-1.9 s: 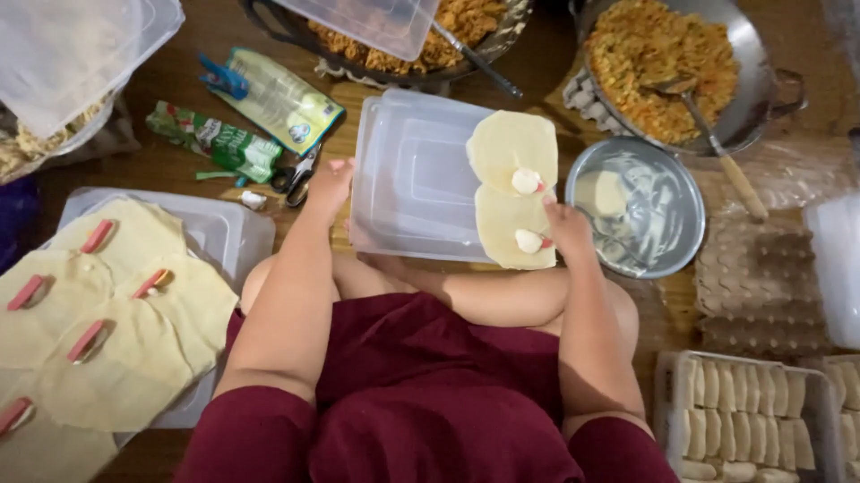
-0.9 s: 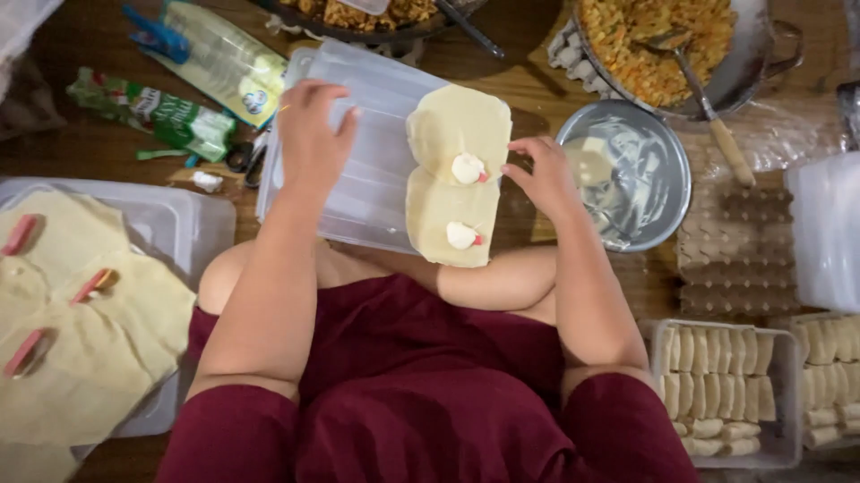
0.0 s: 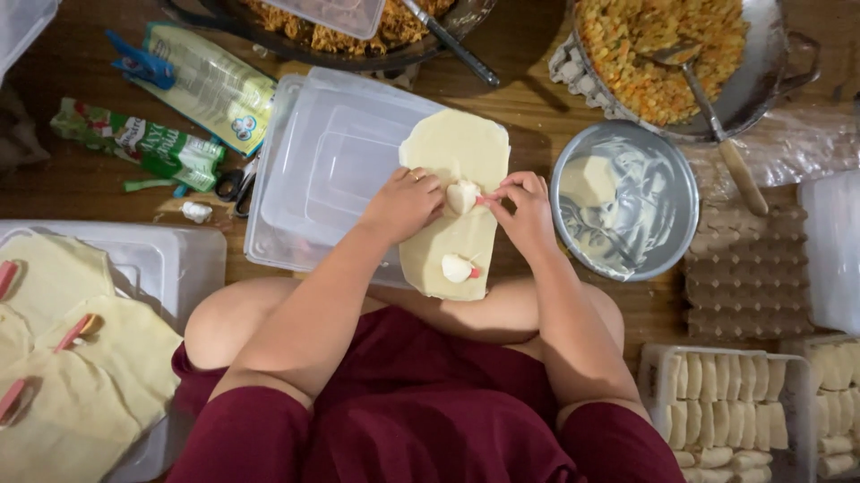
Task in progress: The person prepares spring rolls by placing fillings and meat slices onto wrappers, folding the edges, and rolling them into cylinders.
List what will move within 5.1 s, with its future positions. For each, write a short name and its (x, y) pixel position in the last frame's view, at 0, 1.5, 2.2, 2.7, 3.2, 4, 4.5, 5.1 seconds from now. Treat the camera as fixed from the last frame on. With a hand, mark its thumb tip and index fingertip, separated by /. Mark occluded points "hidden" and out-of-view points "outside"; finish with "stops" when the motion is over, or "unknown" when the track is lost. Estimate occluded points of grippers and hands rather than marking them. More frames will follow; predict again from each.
spring roll wrapper with filling: (457, 164) (454, 158) (452, 160) (469, 160) (483, 156) (482, 162) (473, 159) (471, 154)
left hand: (444, 212)/(433, 202) (435, 171)/(432, 162) (411, 194)/(405, 188) (448, 196)/(457, 178) (466, 196)/(473, 157) (432, 178)/(439, 152) (477, 220)/(481, 194) (440, 158)/(440, 147)
right hand: (488, 205)/(495, 200) (486, 180)/(479, 177) (450, 196)/(435, 182) (514, 191)/(507, 191) (666, 192)/(681, 178) (718, 253)/(760, 266) (514, 179)/(516, 185) (486, 170)/(489, 166)

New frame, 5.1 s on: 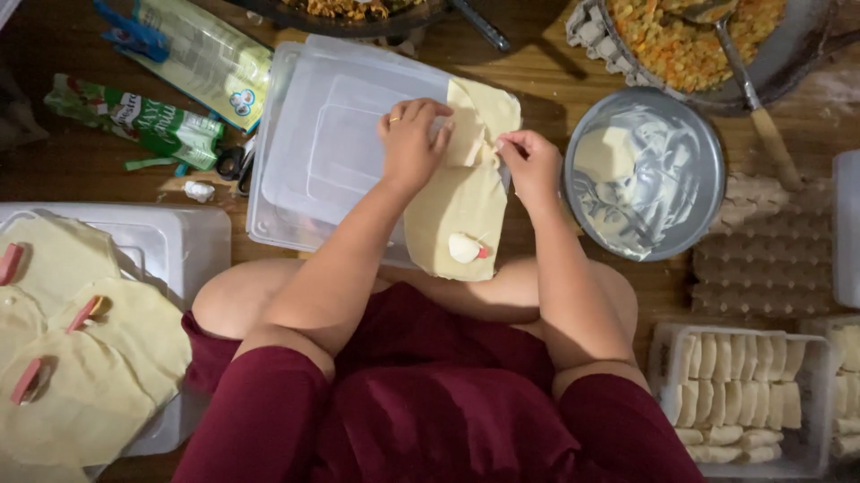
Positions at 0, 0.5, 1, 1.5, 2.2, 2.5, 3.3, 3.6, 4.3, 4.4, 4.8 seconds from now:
spring roll wrapper with filling: (481, 126) (481, 129) (489, 132) (494, 139) (492, 144) (491, 146) (490, 139) (494, 141) (495, 142) (487, 142) (483, 136)
left hand: (449, 131)/(448, 118) (372, 100)/(347, 75) (303, 82)/(276, 89) (299, 80)/(278, 86) (311, 92)/(276, 80) (433, 125)/(423, 116) (457, 123)/(446, 110) (504, 211)/(507, 189) (498, 169)/(498, 133) (470, 132)/(468, 110) (442, 121)/(439, 110)
right hand: (498, 143)/(501, 138) (520, 137)/(525, 129) (522, 136)/(529, 131) (530, 136)/(530, 138) (525, 149)/(528, 152) (528, 152)/(531, 150) (519, 153)/(531, 141) (532, 159)/(534, 155) (523, 156)/(526, 147) (511, 159)/(516, 146) (499, 155)/(499, 152)

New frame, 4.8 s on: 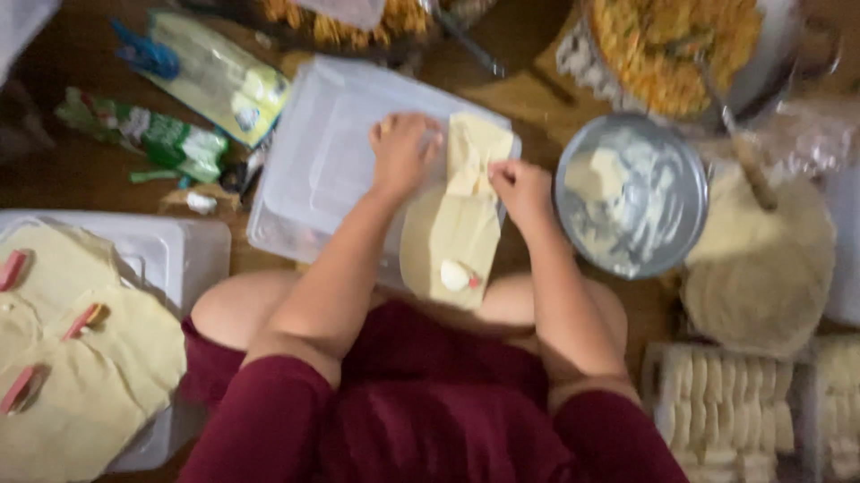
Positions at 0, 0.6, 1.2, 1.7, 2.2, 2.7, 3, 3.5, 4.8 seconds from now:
spring roll wrapper with filling: (477, 156) (480, 154) (478, 155) (478, 162) (480, 155) (481, 148) (480, 143) (488, 137) (477, 163)
left hand: (438, 140)/(436, 131) (494, 203)/(492, 183) (488, 195)/(487, 170) (464, 207)/(467, 175) (465, 198)/(464, 176) (467, 164)/(459, 142) (456, 171)/(458, 152) (469, 143)/(475, 136) (454, 179)/(458, 159)
right hand: (492, 174)/(492, 171) (501, 151)/(499, 143) (509, 149)/(503, 140) (484, 201)/(492, 181) (486, 192)/(490, 180) (497, 161)/(496, 158) (491, 173)/(491, 151) (504, 151)/(508, 134) (488, 186)/(482, 156)

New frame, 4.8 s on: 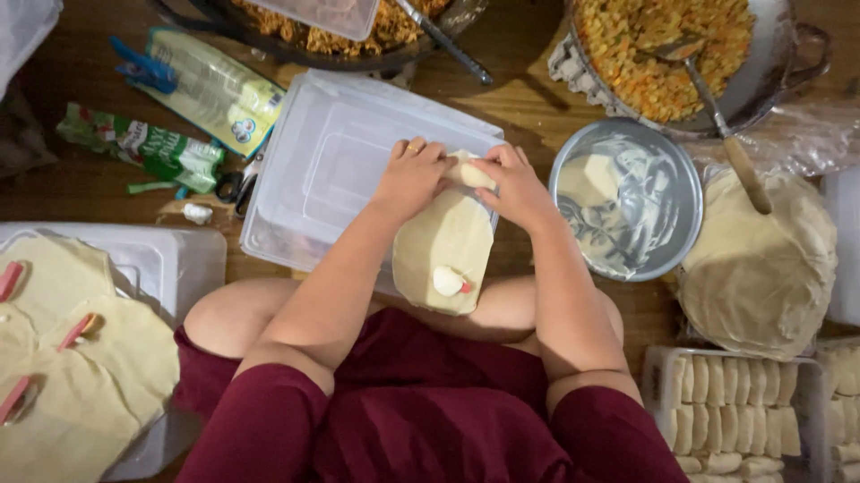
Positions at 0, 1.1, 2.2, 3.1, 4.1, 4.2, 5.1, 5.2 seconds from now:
spring roll wrapper with filling: (468, 170) (469, 150) (452, 135) (455, 139) (463, 147) (463, 149) (511, 253) (517, 276)
left hand: (445, 186)/(449, 167) (482, 166)/(483, 134) (406, 114)/(456, 113) (415, 117)/(454, 113) (440, 128)/(462, 119) (448, 130)/(464, 124) (465, 168)/(532, 170) (480, 211)/(541, 206)
right hand: (478, 192)/(472, 163) (486, 189)/(506, 119) (470, 165)/(486, 159) (479, 165)/(488, 162) (490, 157)/(490, 161) (484, 161)/(487, 154) (520, 212)/(528, 173) (498, 236)/(514, 200)

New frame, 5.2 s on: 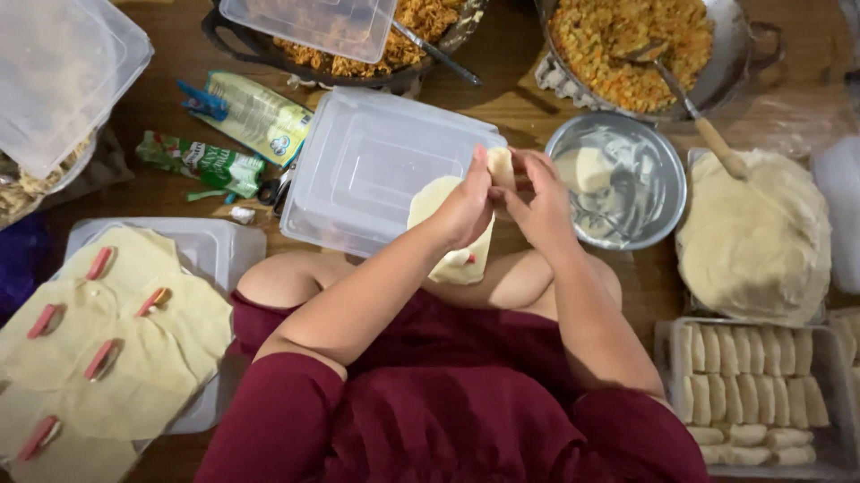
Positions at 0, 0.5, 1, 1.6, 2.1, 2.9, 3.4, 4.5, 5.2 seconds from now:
spring roll wrapper with filling: (501, 174) (683, 310) (743, 411) (706, 394) (693, 398) stops
spring roll wrapper with filling: (451, 232) (451, 232) (451, 232) (456, 229) (457, 232) (457, 218) (457, 216) (458, 208) (456, 208)
left hand: (478, 156)/(528, 159) (433, 227)/(437, 209) (411, 208)/(408, 199) (419, 234)/(426, 215) (443, 279)/(445, 255) (446, 267)/(443, 250) (451, 256)/(445, 248) (443, 233)/(438, 230) (427, 265)/(421, 246)
right hand: (497, 190)/(507, 159) (668, 305)/(676, 291) (723, 417)/(729, 409) (697, 395)/(711, 390) (522, 217)/(530, 197) (483, 224)/(503, 203) (478, 236)/(503, 201) (475, 251)/(477, 245) (453, 251)/(445, 247)

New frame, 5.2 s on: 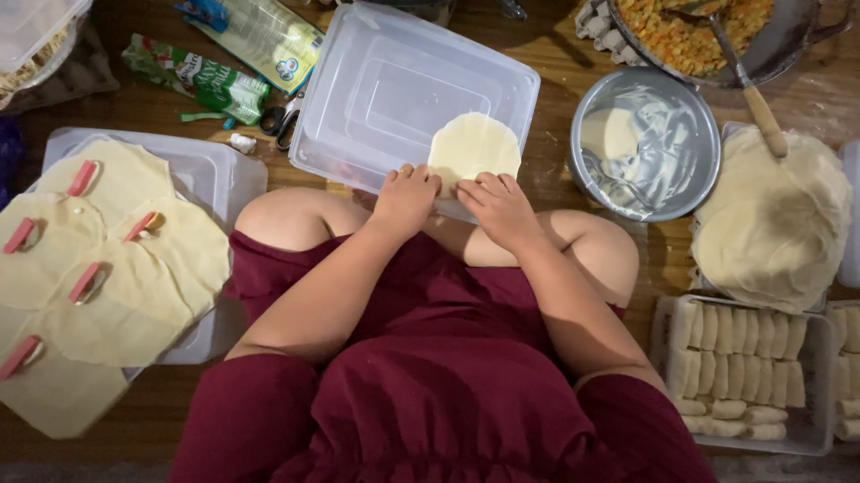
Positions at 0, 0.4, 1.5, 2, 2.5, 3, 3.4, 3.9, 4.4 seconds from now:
spring roll wrapper with filling: (474, 156) (477, 158) (476, 151) (478, 154) (481, 152) (480, 140) (482, 131) (483, 130) (485, 111)
left hand: (438, 214)/(433, 192) (455, 200)/(458, 184) (455, 174)/(453, 163) (468, 210)/(468, 178) (468, 200)/(466, 183) (471, 157)/(468, 143) (466, 136)/(466, 124) (465, 144)/(464, 126) (465, 124)/(471, 104)
right hand: (469, 199)/(461, 194) (520, 172)/(528, 143) (485, 179)/(480, 173) (501, 166)/(500, 158) (488, 196)/(489, 178) (492, 161)/(490, 157) (500, 139)/(494, 129) (499, 147)/(498, 127) (503, 126)/(501, 104)

